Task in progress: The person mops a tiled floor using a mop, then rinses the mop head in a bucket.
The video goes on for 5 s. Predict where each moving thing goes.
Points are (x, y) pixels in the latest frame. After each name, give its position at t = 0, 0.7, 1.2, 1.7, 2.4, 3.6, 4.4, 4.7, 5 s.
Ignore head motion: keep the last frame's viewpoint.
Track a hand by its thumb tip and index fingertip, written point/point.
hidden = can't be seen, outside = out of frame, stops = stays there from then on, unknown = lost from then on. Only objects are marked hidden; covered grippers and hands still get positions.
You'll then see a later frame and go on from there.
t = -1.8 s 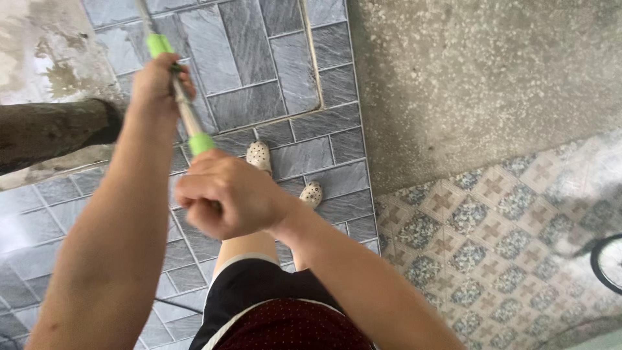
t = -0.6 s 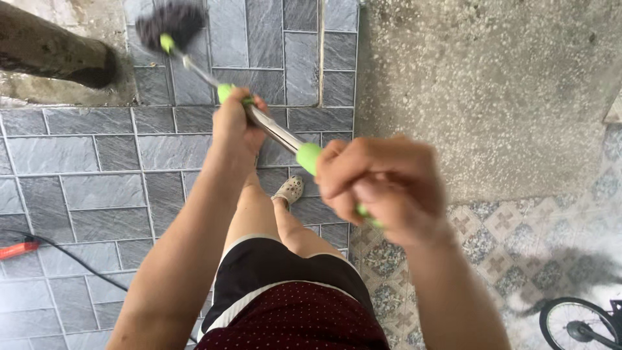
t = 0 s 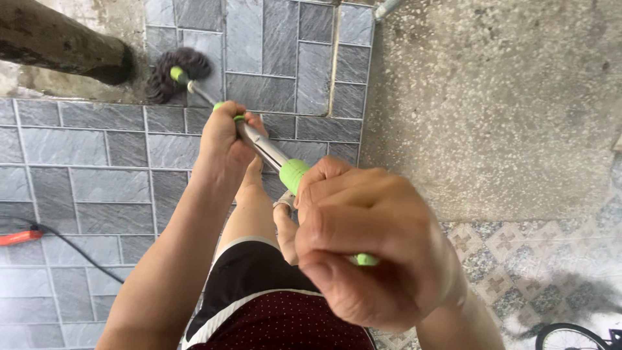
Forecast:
mop with green and silver handle: (238, 122) outside outside (352, 52) outside outside outside outside (383, 27)
left hand: (243, 105)/(239, 111) outside outside (324, 51)/(330, 63) (311, 12)/(298, 17) outside outside outside (348, 17)/(353, 36)
right hand: (306, 256)/(329, 274) outside outside (462, 132)/(461, 175) (311, 25)/(339, 83) (323, 29)/(348, 63) outside/(348, 10) outside (442, 96)/(442, 139)

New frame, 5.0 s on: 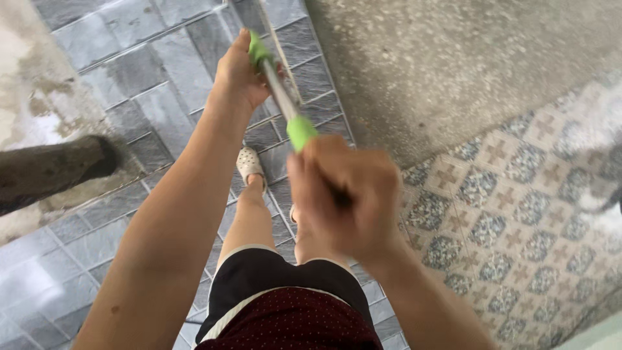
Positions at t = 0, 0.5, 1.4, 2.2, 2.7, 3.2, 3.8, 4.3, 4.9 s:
mop with green and silver handle: (259, 53) (295, 127) (211, 130) (122, 54) (151, 137) (207, 224) (354, 201) (285, 213) (201, 229)
left hand: (244, 34)/(261, 47) (272, 93)/(269, 95) (202, 100)/(201, 106) (140, 38)/(140, 46) (173, 105)/(176, 108) (212, 167)/(216, 170) (331, 139)/(328, 143) (277, 153)/(276, 158) (208, 180)/(210, 187)
right hand: (294, 158)/(316, 196) (474, 337)/(476, 333) (250, 278)/(302, 285) (106, 133)/(158, 149) (102, 263)/(195, 290) outside outside outside outside

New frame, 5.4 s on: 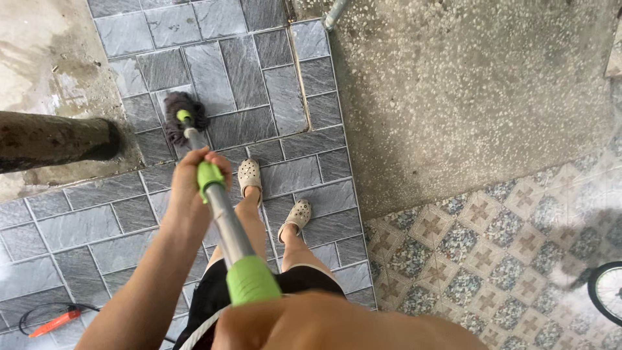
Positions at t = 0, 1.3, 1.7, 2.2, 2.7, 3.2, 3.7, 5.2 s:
mop with green and silver handle: (210, 179) (175, 147) (199, 116) outside (235, 79) (297, 104) outside (271, 184)
left hand: (205, 146)/(205, 156) (190, 142)/(191, 147) (207, 106)/(205, 112) (135, 48)/(177, 55) (228, 77)/(258, 86) (297, 108)/(291, 115) (231, 20)/(244, 38) (244, 146)/(239, 147)
right hand: outside (50, 68)/(233, 206) (149, 239)/(232, 239) (113, 104)/(147, 117) (266, 172)/(287, 205) (293, 262)/(312, 257) (208, 62)/(234, 89) (395, 297)/(405, 320)

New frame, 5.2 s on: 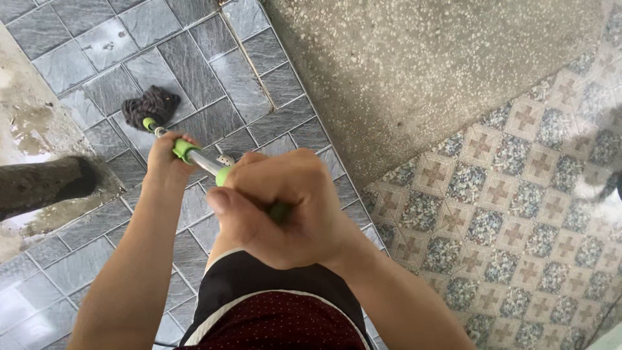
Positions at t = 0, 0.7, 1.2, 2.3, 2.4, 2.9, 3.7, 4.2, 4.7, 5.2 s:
mop with green and silver handle: (185, 151) (300, 198) (282, 287) outside outside (420, 346) (407, 295) outside (269, 348) outside
left hand: (184, 132)/(180, 135) (271, 154)/(271, 157) (268, 207)/(269, 209) (312, 280)/(312, 288) (342, 283)/(345, 292) (371, 247)/(369, 252) (367, 217)/(363, 216) (361, 253)/(366, 257) (224, 285)/(229, 288) (276, 267)/(278, 269)
right hand: (228, 199)/(271, 230) outside/(543, 345) outside outside outside outside outside outside outside outside

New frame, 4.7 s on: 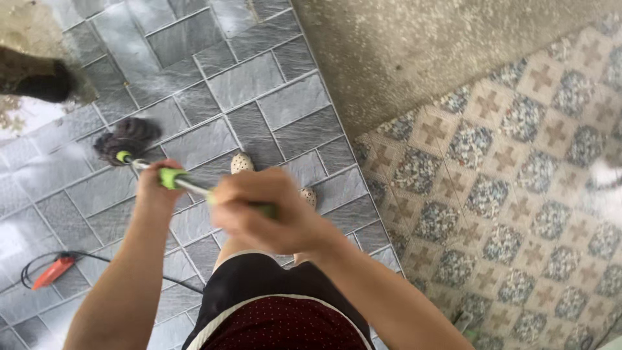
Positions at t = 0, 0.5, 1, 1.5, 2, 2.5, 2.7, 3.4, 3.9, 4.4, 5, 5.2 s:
mop with green and silver handle: (172, 178) (206, 155) (269, 170) (162, 206) (249, 219) (183, 272) (103, 300) (126, 318) (319, 315) outside outside outside
left hand: (160, 162)/(165, 165) (209, 127)/(210, 129) (266, 121)/(267, 125) (155, 175)/(153, 174) (238, 175)/(242, 175) (201, 204)/(204, 204) (121, 243)/(124, 243) (130, 263)/(143, 261) (289, 229)/(289, 230) (376, 240)/(374, 242) (211, 281)/(213, 285) (156, 302)/(159, 305)
right hand: (239, 211)/(239, 224) (263, 295)/(306, 327) outside (204, 310)/(224, 313) outside outside outside outside outside outside outside outside

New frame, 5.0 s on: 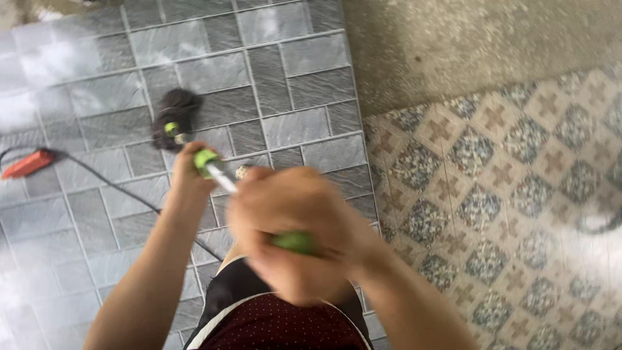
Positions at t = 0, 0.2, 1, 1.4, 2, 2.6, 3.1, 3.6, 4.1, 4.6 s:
mop with green and silver handle: (206, 162) (133, 182) (300, 175) (419, 218) (288, 275) (124, 305) (257, 297) outside outside (144, 307)
left hand: (201, 141)/(202, 146) (135, 165)/(136, 170) (274, 150)/(279, 152) (378, 166)/(379, 171) (274, 199)/(273, 204) (117, 251)/(122, 252) (240, 228)/(238, 231) (387, 256)/(387, 257) (331, 250)/(333, 255) (134, 262)/(143, 261)
right hand: (260, 250)/(284, 260) (144, 235)/(166, 241) (484, 267)/(495, 298) outside outside outside outside outside outside outside

